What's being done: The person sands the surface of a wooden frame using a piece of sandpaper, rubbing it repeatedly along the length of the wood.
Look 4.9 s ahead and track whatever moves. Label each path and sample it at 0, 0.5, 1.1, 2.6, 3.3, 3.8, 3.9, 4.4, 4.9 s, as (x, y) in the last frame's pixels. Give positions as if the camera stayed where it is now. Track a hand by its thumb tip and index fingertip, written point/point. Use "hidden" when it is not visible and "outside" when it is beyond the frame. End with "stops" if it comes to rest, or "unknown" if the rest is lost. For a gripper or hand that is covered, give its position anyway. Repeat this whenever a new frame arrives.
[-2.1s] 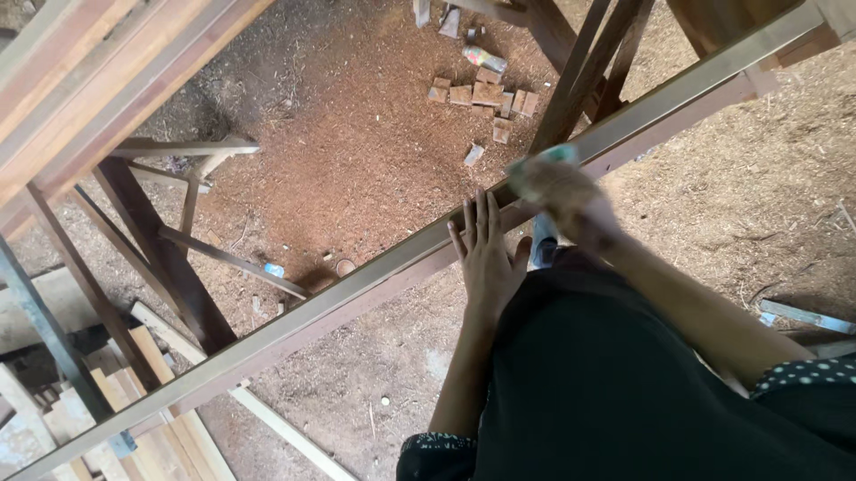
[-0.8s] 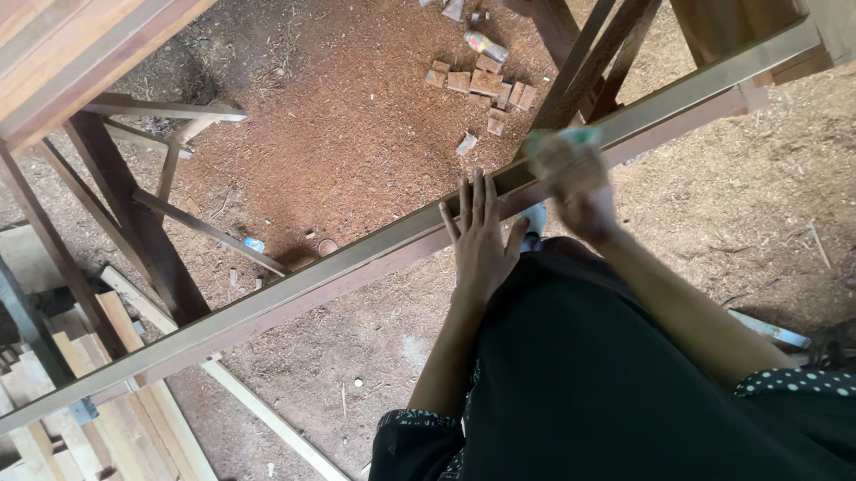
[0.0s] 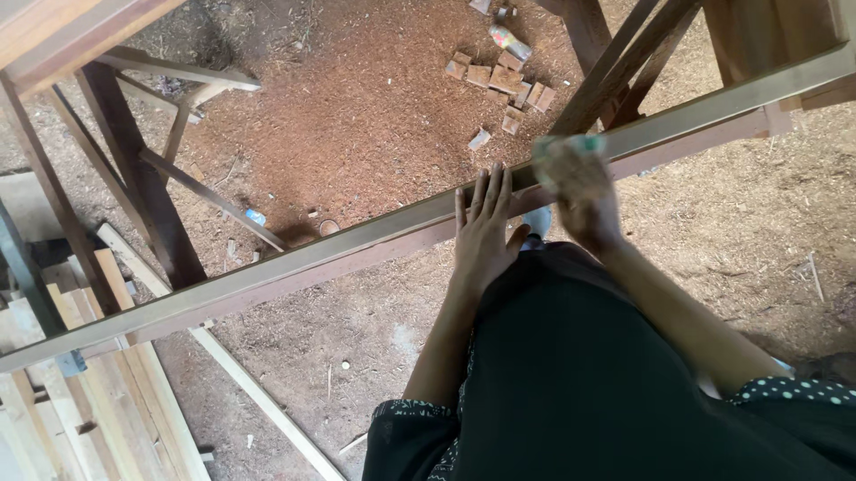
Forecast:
green and white sandpaper: (568, 151) (555, 166) (613, 138) (560, 158) (516, 182) (543, 160) (519, 169) (447, 189) (432, 196)
left hand: (531, 228)/(506, 172) (516, 229)/(479, 180) (520, 221)/(490, 179) (440, 252)/(407, 208) (450, 247)/(425, 205) (445, 246)/(416, 205) (443, 242)/(408, 204) (432, 246)/(397, 205) (419, 250)/(379, 213)
right hand: (560, 175)/(546, 160) (576, 171)/(564, 161) (592, 176)/(577, 153) (528, 189)/(522, 166) (504, 204)/(491, 189) (513, 187)/(507, 169) (498, 189)/(492, 179) (442, 211)/(436, 202) (431, 219)/(422, 210)

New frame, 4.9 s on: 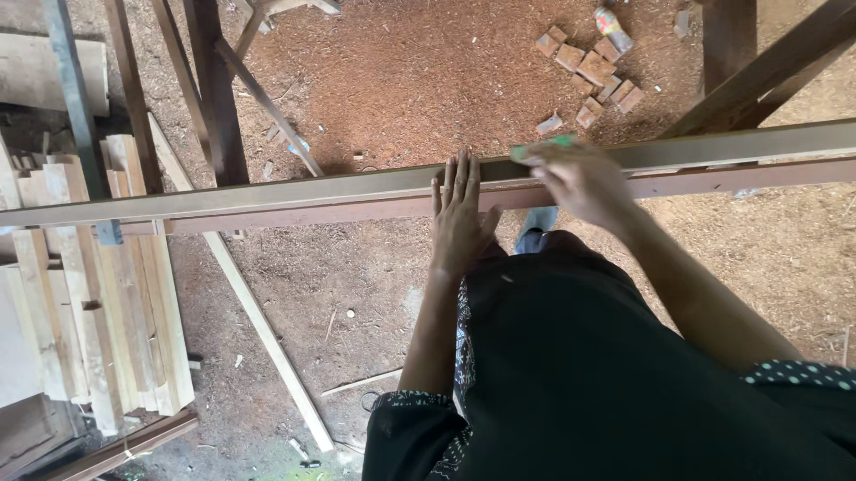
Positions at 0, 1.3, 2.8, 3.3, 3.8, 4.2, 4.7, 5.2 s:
green and white sandpaper: (542, 150) (559, 160) (555, 150) (536, 149) (490, 154) (467, 155) (464, 157) (445, 204)
left hand: (500, 206)/(473, 156) (453, 220)/(435, 162) (442, 211)/(413, 162) (431, 211)/(398, 162) (397, 227)/(370, 168) (391, 224)/(372, 169) (392, 216)/(374, 163) (397, 219)/(373, 169)
right hand: (533, 173)/(525, 162) (544, 175)/(540, 158) (533, 170)/(526, 163) (495, 162)/(489, 155) (463, 164)/(466, 158) (441, 164)/(441, 158) (448, 177)/(444, 160) (463, 213)/(460, 201)

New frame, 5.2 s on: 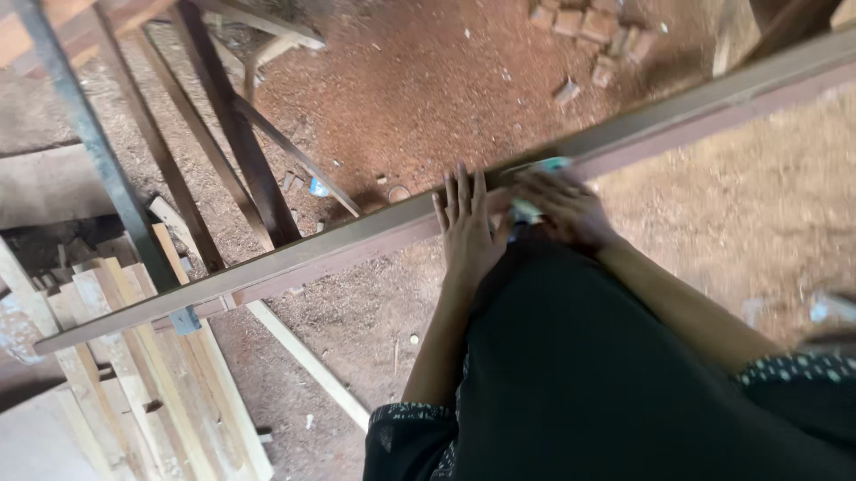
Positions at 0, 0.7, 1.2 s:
green and white sandpaper: (538, 184) (524, 175) (581, 125)
left hand: (509, 212)/(473, 166) (502, 217)/(467, 173) (470, 226)/(432, 185)
right hand: (560, 188)/(554, 176) (545, 183)/(532, 164) (546, 159)/(540, 134)

